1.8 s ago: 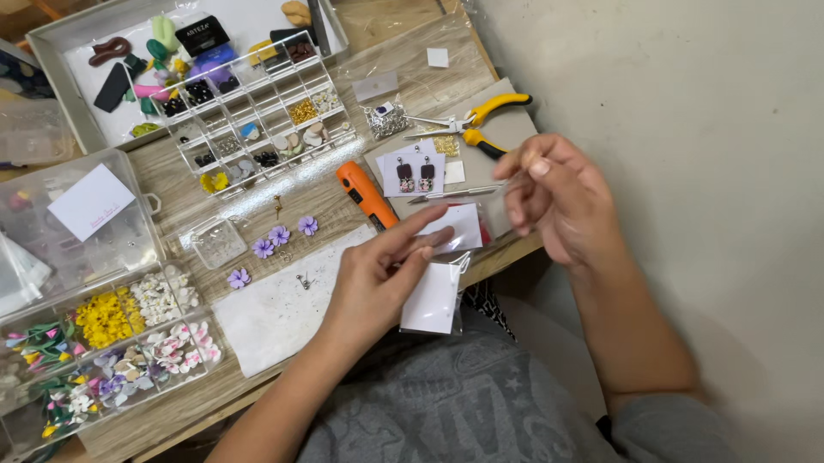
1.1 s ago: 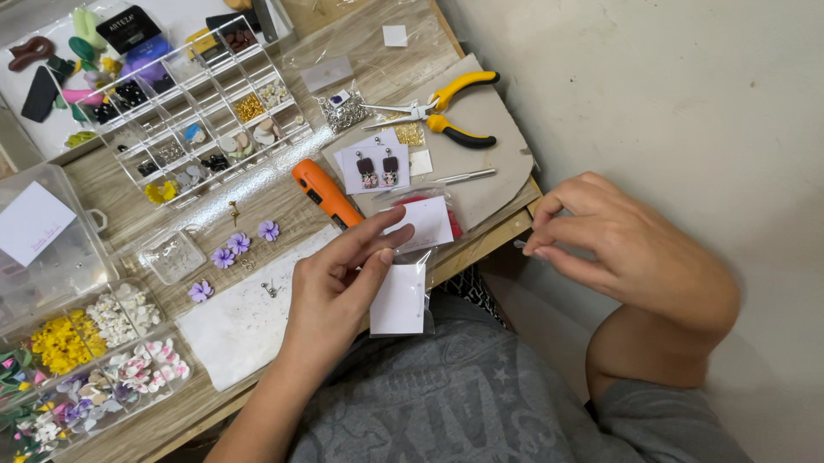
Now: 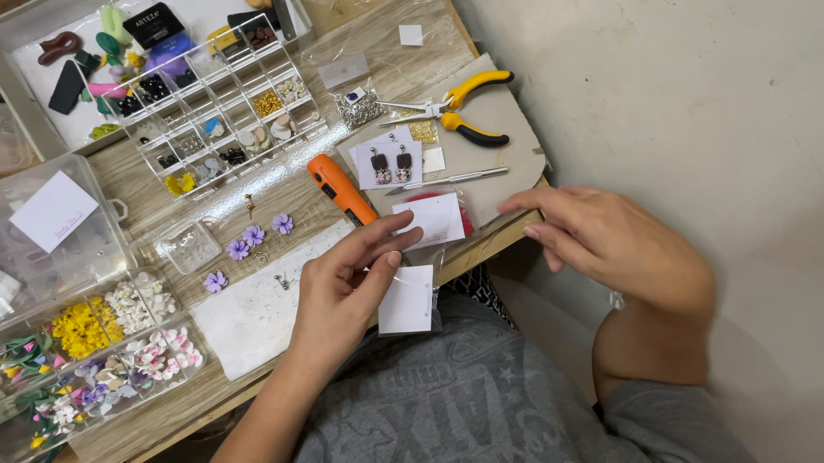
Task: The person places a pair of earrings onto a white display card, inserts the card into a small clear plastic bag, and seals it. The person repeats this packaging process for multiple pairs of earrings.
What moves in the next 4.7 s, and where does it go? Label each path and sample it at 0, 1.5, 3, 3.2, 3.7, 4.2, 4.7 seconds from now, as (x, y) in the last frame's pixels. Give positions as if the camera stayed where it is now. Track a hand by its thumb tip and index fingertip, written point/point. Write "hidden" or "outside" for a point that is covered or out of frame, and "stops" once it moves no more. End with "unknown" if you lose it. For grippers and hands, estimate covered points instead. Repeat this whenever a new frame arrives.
earring card in clear bag: (407, 298) (407, 312) (464, 334) (464, 337) (453, 277) (402, 281) (390, 295)
left hand: (397, 255)/(406, 219) (399, 271)/(417, 256) (478, 267)/(498, 274) (480, 277)/(502, 274) (433, 238)/(449, 214) (387, 271)/(384, 228) (352, 276)/(362, 255)
right hand: (530, 229)/(500, 212) (504, 223)/(487, 178) (514, 262)/(493, 231) (503, 294)/(477, 248) (518, 261)/(491, 236) (424, 239)/(421, 236) (393, 246)/(388, 236)

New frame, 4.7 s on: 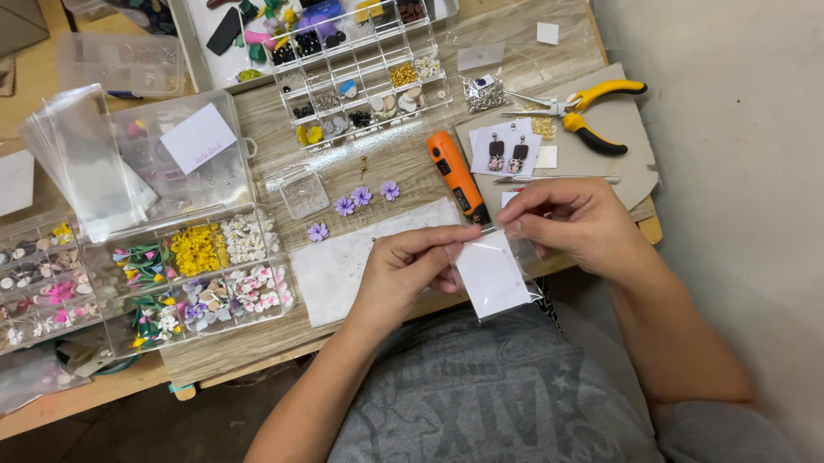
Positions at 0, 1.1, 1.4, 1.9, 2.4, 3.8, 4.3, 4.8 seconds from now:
earring card in clear bag: (493, 274) (434, 237) (433, 239) (440, 245) (444, 248) (450, 250) (449, 256) (400, 275)
left hand: (457, 249)/(471, 231) (396, 225)/(453, 187) (396, 229)/(451, 188) (407, 225)/(460, 199) (405, 224)/(458, 203) (411, 226)/(465, 208) (407, 218)/(452, 206) (403, 235)/(432, 228)
right hand: (507, 227)/(505, 217) (474, 274)/(482, 261) (470, 256)/(476, 254) (477, 241)/(490, 250) (479, 240)/(489, 247) (481, 234)/(512, 209) (452, 296)/(468, 193) (390, 289)/(380, 232)

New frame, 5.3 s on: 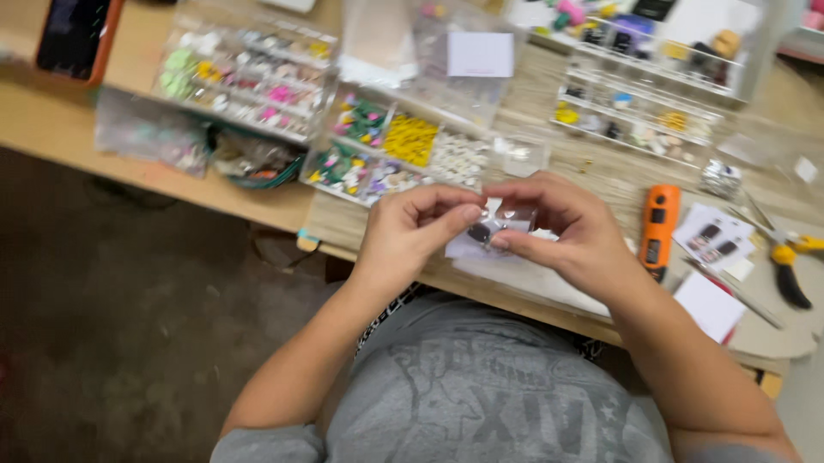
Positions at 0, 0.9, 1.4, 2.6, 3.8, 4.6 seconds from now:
earring card in clear bag: (487, 234) (323, 237) (181, 278) hidden hidden hidden
white card with dark earrings: (715, 240) (715, 240) (715, 240) (715, 240) (715, 240) (755, 245)
left hand: (478, 210)/(479, 197) (289, 213)/(303, 206) (142, 270)/(140, 258) (131, 269)/(124, 252) (593, 257)/(600, 244) (673, 252)/(682, 240)
right hand: (493, 238)/(494, 190) (357, 202)/(359, 199) (192, 239)/(194, 235) (184, 210)/(177, 199) (744, 273)/(751, 253) (790, 259)/(794, 256)

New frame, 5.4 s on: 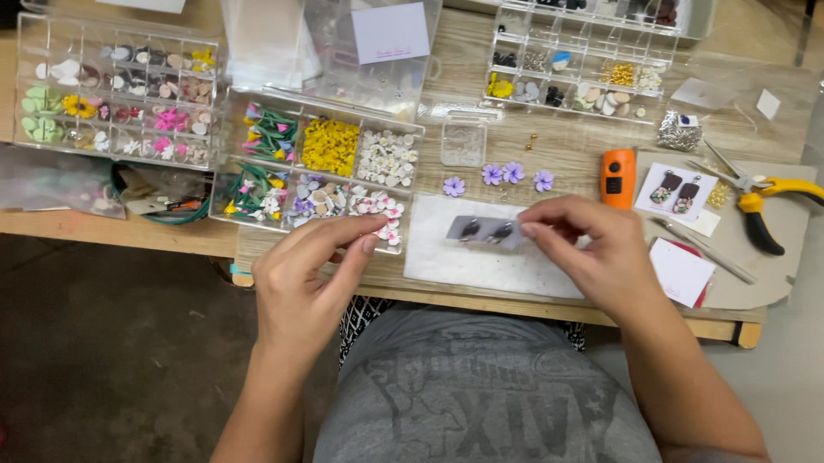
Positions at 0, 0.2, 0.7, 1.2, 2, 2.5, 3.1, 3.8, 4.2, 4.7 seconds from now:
white card with dark earrings: (485, 231) (445, 248) (440, 236) (440, 236) (440, 236) (440, 236) hidden hidden hidden hidden
small clear plastic bag: hidden hidden hidden hidden hidden hidden hidden hidden (270, 44) (281, 83)
left hand: (368, 235)/(382, 225) (349, 240)/(363, 230) (346, 238)/(357, 225) (347, 238)/(353, 222) (381, 239)/(387, 229) (311, 172)/(313, 151) (270, 70)/(249, 13) (276, 59)/(256, 41) (270, 43)/(252, 45) (220, 63)/(280, 100)
right hand: (525, 231)/(521, 222) (480, 234)/(474, 231) (501, 198)/(493, 184) (491, 211)/(486, 203) (492, 221)/(489, 210) (386, 152)/(404, 152) (280, 83)/(283, 38) (277, 68)/(285, 45) (273, 52)/(289, 42) (274, 83)/(292, 77)

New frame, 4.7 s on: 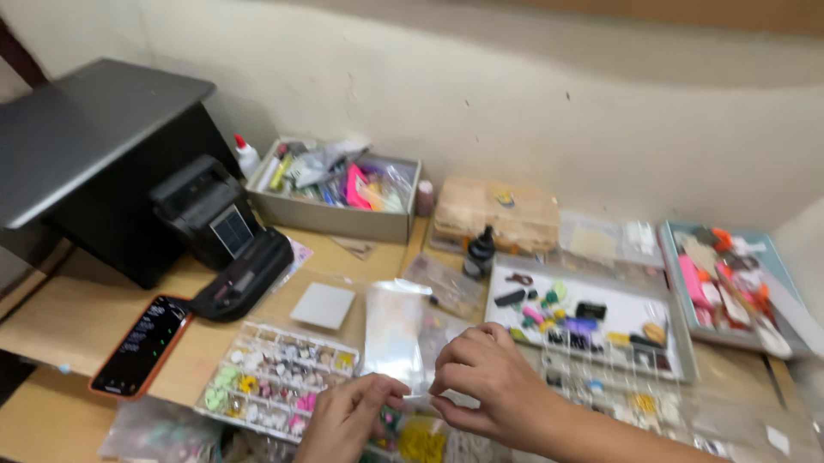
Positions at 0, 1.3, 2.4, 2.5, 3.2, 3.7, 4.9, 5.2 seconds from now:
small clear plastic bag: (422, 392) outside outside outside outside outside outside outside
left hand: (384, 374)/(405, 396) outside outside outside outside outside outside outside
right hand: (429, 399)/(440, 396) outside outside outside outside outside outside outside

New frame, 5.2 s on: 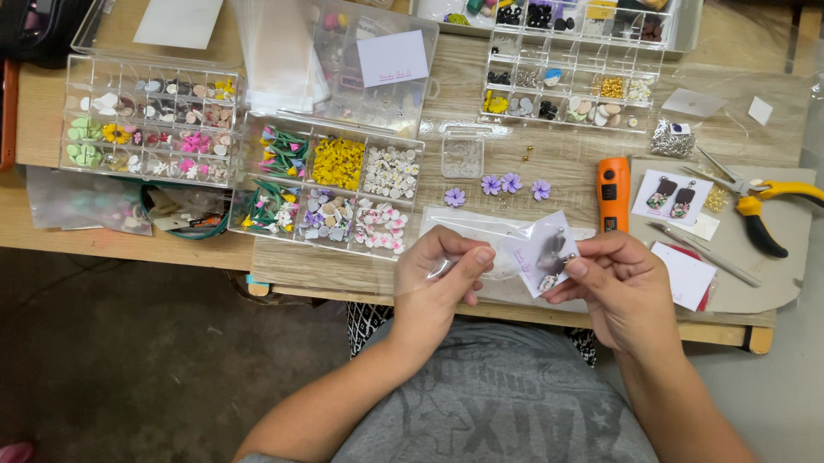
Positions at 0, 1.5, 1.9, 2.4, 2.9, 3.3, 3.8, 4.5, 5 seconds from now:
white card with dark earrings: (543, 255) (557, 274) (544, 269) (539, 268) (539, 276) (540, 276) (542, 286) (559, 286) (552, 302)
small clear plastic bag: (457, 257) (477, 260) (476, 258) (476, 258) (477, 264) (479, 266) (488, 266) (508, 270) (507, 296)
left hand: (486, 252)/(472, 257) (489, 261)/(483, 261) (485, 257)/(480, 260) (492, 259)/(487, 260) (497, 256)/(483, 259) (500, 261)/(488, 264) (499, 266)/(498, 259) (526, 320)/(512, 227) (534, 345)/(541, 268)
right hand: (574, 268)/(580, 253) (557, 297)/(561, 238) (576, 280)/(570, 217) (566, 273)/(575, 260) (562, 282)/(535, 267) (576, 283)/(537, 280) (577, 299)/(545, 316) (598, 293)/(558, 311) (574, 304)/(576, 334)

